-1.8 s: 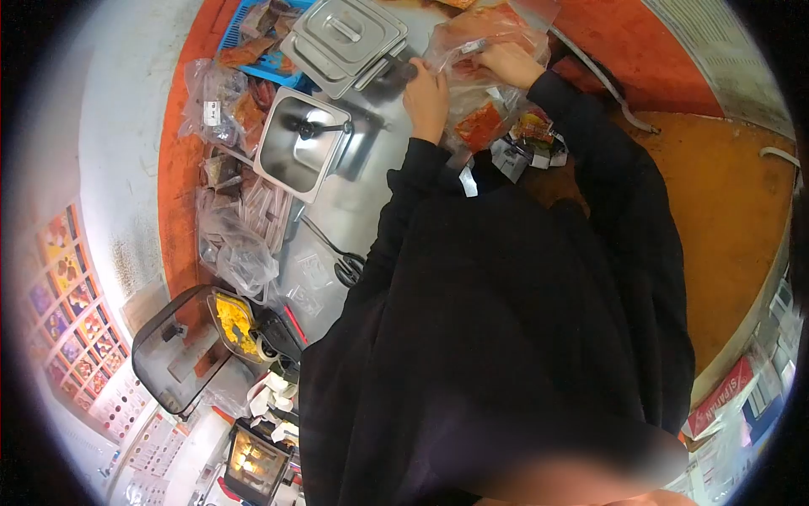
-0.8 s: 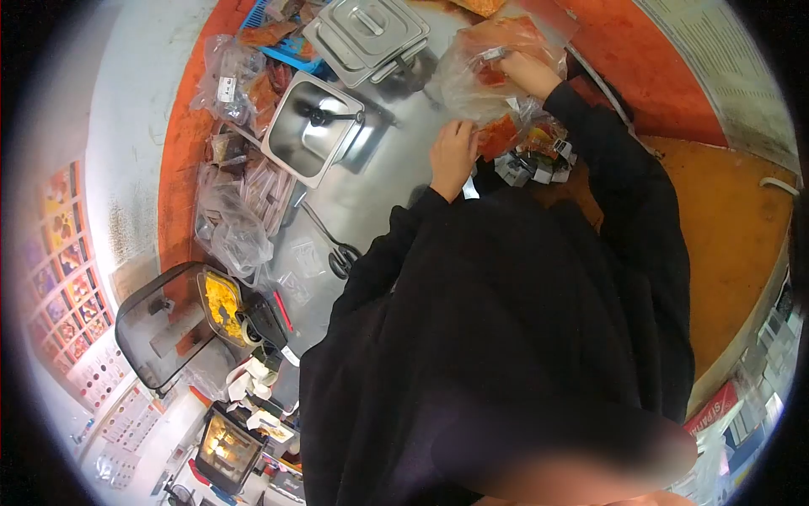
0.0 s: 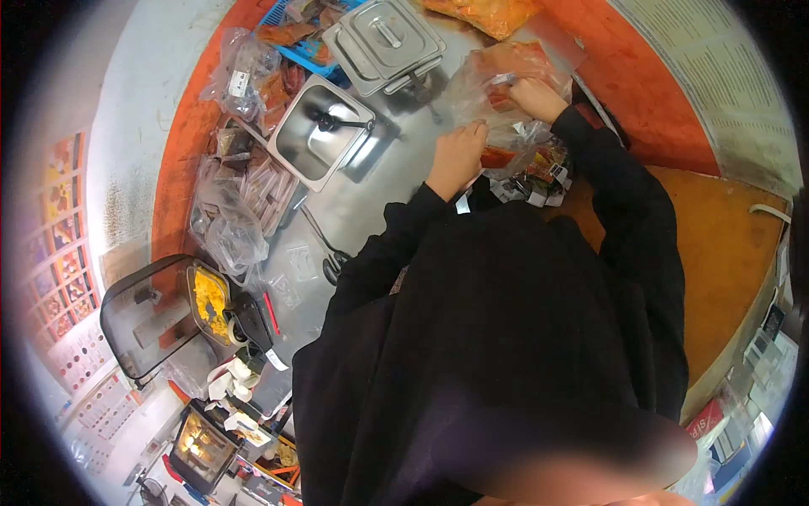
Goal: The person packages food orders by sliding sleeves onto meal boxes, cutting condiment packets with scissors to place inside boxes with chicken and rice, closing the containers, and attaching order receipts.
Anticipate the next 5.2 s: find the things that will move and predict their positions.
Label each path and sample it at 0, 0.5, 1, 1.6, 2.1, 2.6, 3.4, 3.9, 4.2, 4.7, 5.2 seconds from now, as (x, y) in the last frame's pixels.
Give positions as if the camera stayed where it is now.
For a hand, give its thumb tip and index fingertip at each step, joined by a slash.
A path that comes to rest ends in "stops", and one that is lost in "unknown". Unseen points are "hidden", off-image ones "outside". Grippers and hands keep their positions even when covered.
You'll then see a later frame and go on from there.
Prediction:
red sauce packet: (497, 156) (471, 170) (323, 366) (302, 436) (237, 392) stops
orange sauce packet: hidden (527, 46) (311, 302) (226, 367) (230, 360) stops
red meal box with shredded chicken and rice: (248, 428) (248, 428) (248, 428) (248, 428) (248, 428) (238, 390) stops
red pen: (272, 314) (272, 314) (272, 314) (272, 314) (272, 314) (272, 314) (282, 373) stops
left hand: (474, 147)/(482, 133) (449, 170)/(444, 164) (319, 385)/(320, 383) (305, 447)/(306, 446) (239, 403)/(238, 403) (240, 404)/(234, 404) (284, 375)/(278, 370) stops
right hand: (515, 99)/(515, 94) (559, 46)/(552, 47) (302, 322)/(295, 314) (224, 380)/(221, 377) (239, 383)/(233, 380) (282, 358)/(286, 351) (274, 362)/(273, 361) stops

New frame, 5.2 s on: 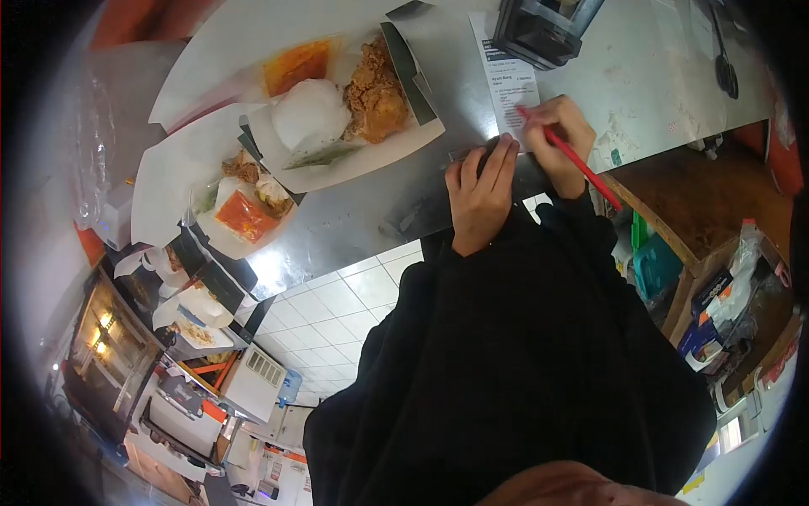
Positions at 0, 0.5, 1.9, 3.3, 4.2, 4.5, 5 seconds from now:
red meal box with fried chicken and rice: (341, 111) (341, 111) (380, 151) (396, 141) (382, 133) (383, 119) (366, 117)
red pen: (569, 156) (568, 165) hidden hidden (712, 94) stops
left hand: (502, 170)/(512, 146) (501, 171)/(510, 147) (338, 207)/(307, 195) (300, 163)/(308, 129) (369, 197)/(342, 159) (361, 174)/(345, 134) (346, 184)/(340, 157)
right hand: (542, 119)/(546, 122) (529, 128)/(534, 126) (437, 130)/(431, 89) (461, 93)/(433, 53) (457, 170)/(417, 123) (454, 163)/(416, 121) (441, 152)/(398, 122)

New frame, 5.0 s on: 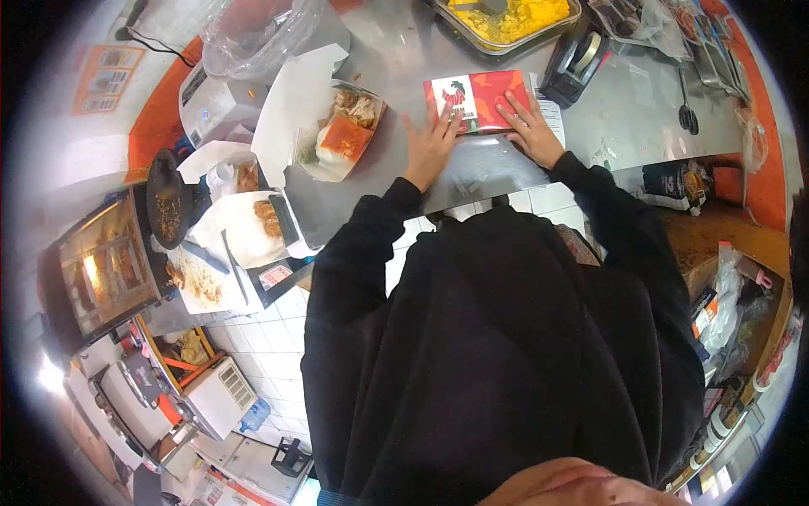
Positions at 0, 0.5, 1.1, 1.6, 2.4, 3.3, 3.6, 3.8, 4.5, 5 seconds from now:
red meal box with fried chicken and rice: (478, 102) (476, 92) (475, 92) (475, 92) (471, 90) (441, 62) stops
red meal box with shredded chicken and rice: (340, 130) (340, 130) (340, 130) (340, 130) (340, 130) (347, 175) (355, 171) (360, 173) (351, 165) (348, 168)
left hand: (457, 135)/(464, 114) (477, 127)/(477, 121) (482, 126)/(482, 120) (478, 124)/(481, 117) (475, 125)/(471, 102) (323, 205)/(296, 211) (337, 192)/(326, 175) (318, 181)/(320, 167) (347, 194)/(343, 181) (339, 198)/(334, 182)
right hand: (510, 133)/(499, 104) (575, 75)/(575, 76) (560, 95)/(557, 95) (569, 113)/(570, 113) (509, 121)/(506, 81) (399, 141)/(378, 140) (386, 152)/(371, 136) (379, 135)/(368, 121) (397, 174)/(367, 154) (383, 186)/(350, 157)

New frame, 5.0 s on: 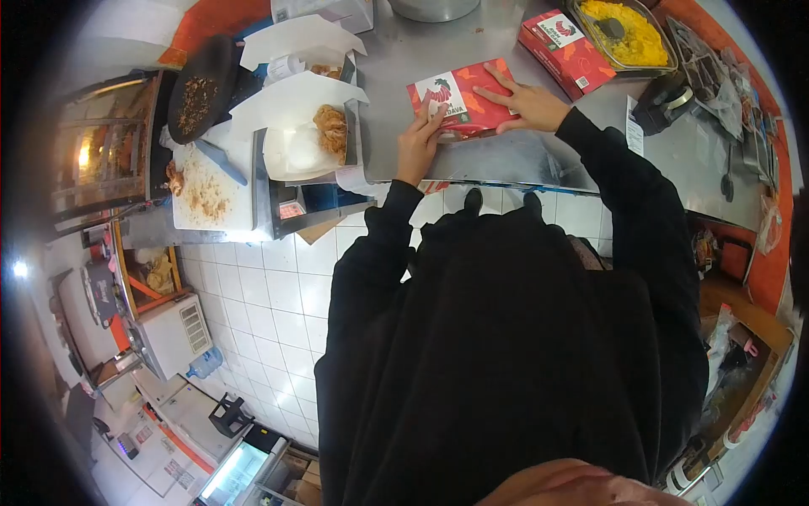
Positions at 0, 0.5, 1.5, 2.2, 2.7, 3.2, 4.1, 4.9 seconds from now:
red meal box with shredded chicken and rice: (464, 101) (465, 104) (469, 97) (496, 81) (496, 82) (496, 84) (494, 82) (502, 82)
left hand: (439, 129)/(446, 108) (437, 130)/(447, 111) (449, 128)/(454, 104) (504, 120)/(506, 109) (511, 114)/(511, 108) (510, 114)/(511, 109) (514, 115)/(507, 86) (630, 143)/(617, 122)
right hand: (499, 132)/(475, 90) (494, 138)/(461, 109) (508, 120)/(483, 95) (673, 114)/(670, 118) (653, 126)/(650, 134) (642, 150)/(638, 143) (559, 115)/(567, 91) (654, 126)/(648, 127)

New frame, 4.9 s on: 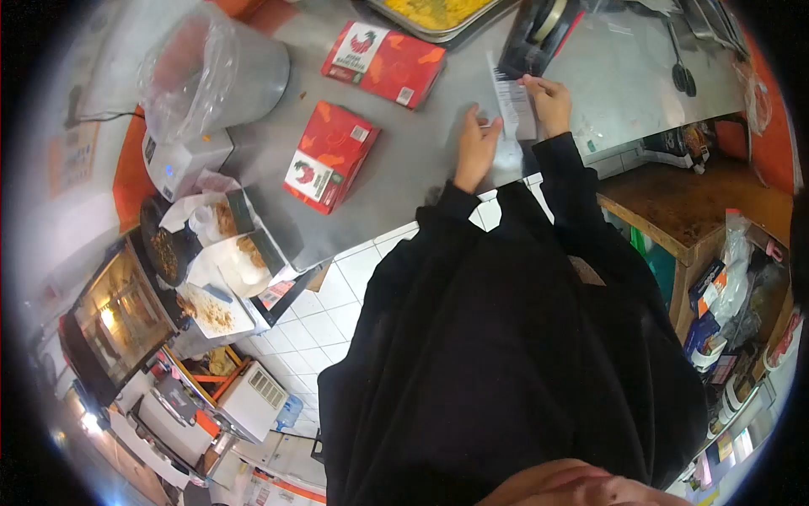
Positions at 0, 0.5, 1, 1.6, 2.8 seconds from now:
red meal box with shredded chicken and rice: (331, 157) (331, 157) (320, 154) (320, 104) (667, 221)
white paper order receipt: (512, 101) (386, 116) (326, 154) (341, 102) (663, 225)
left hand: (496, 123)/(473, 104) (408, 125)/(376, 97) (342, 166)/(306, 148) (274, 125)/(258, 103) (646, 182)/(631, 169)
right hand: (525, 78)/(521, 81) (537, 78)/(527, 78) (340, 130)/(334, 100) (336, 111)/(379, 82) (685, 272)/(691, 252)

